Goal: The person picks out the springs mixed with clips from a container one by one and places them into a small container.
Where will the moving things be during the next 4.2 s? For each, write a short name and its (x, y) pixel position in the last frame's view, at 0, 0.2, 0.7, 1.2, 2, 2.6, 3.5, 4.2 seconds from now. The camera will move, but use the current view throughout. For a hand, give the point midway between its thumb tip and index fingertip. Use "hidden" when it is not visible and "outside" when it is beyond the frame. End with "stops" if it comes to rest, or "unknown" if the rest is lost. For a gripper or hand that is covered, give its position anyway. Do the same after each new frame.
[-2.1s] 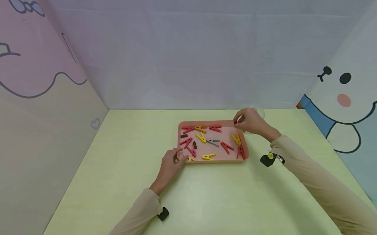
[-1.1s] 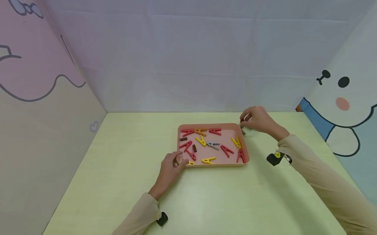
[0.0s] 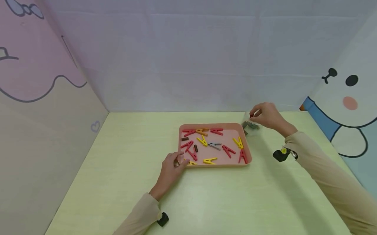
small dark brown spring: hidden (252, 116) (252, 117) (247, 131) stops

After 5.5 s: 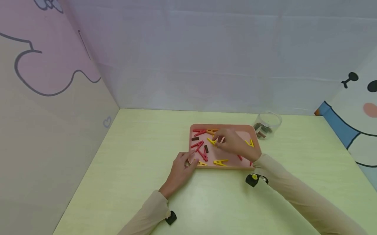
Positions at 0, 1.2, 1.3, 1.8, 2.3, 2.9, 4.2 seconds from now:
small dark brown spring: (206, 149) (206, 149) (206, 149) (206, 149) (207, 149) (208, 148) (218, 145)
right hand: (213, 143) (207, 149) (207, 149) (206, 150) (204, 150) (206, 150) (215, 146)

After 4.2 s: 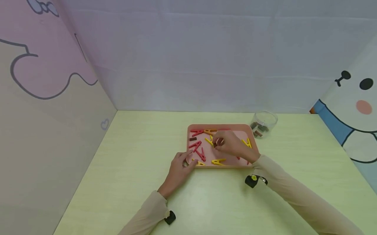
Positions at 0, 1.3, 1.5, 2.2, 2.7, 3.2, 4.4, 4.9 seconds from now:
small dark brown spring: (216, 144) (228, 141) (230, 141) (236, 137) (240, 134) (246, 131) (262, 119) (265, 118)
right hand: (213, 146) (226, 142) (228, 142) (234, 140) (239, 136) (244, 133) (260, 120) (263, 119)

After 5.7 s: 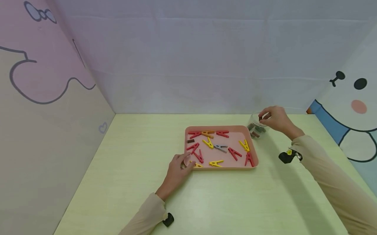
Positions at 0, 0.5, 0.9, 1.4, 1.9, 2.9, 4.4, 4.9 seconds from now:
right hand: (258, 120) (258, 120) (256, 119) (251, 120) (244, 123) (226, 130) (195, 138) (190, 142)

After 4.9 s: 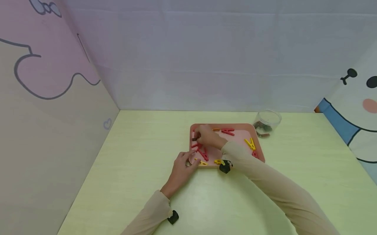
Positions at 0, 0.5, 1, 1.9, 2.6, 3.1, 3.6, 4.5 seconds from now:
small dark brown spring: (195, 138) (195, 137) (201, 135) (216, 130) (229, 128) (237, 126) (247, 122) (263, 116)
right hand: (194, 140) (192, 139) (197, 138) (216, 132) (229, 130) (237, 128) (247, 124) (264, 117)

